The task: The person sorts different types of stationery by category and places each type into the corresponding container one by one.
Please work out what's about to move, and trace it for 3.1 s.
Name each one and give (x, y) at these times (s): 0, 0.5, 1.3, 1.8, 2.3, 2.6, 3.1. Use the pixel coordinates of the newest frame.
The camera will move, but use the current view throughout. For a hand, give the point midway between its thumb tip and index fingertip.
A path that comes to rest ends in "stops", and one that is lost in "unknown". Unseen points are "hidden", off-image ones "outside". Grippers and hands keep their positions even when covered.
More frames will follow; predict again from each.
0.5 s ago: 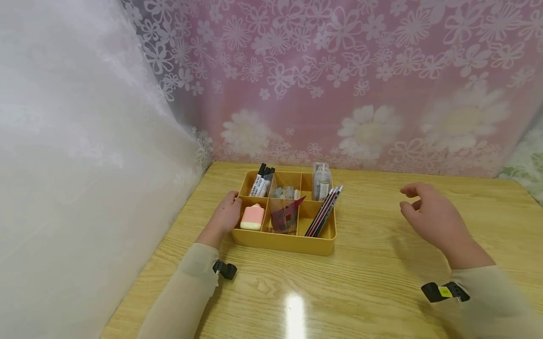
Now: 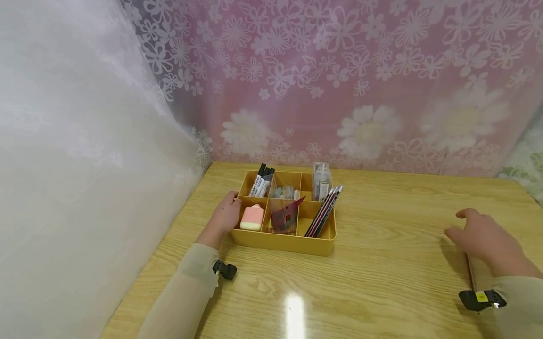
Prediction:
red pencil: (470, 267) (435, 247) (381, 216) (361, 202) (333, 214) stops

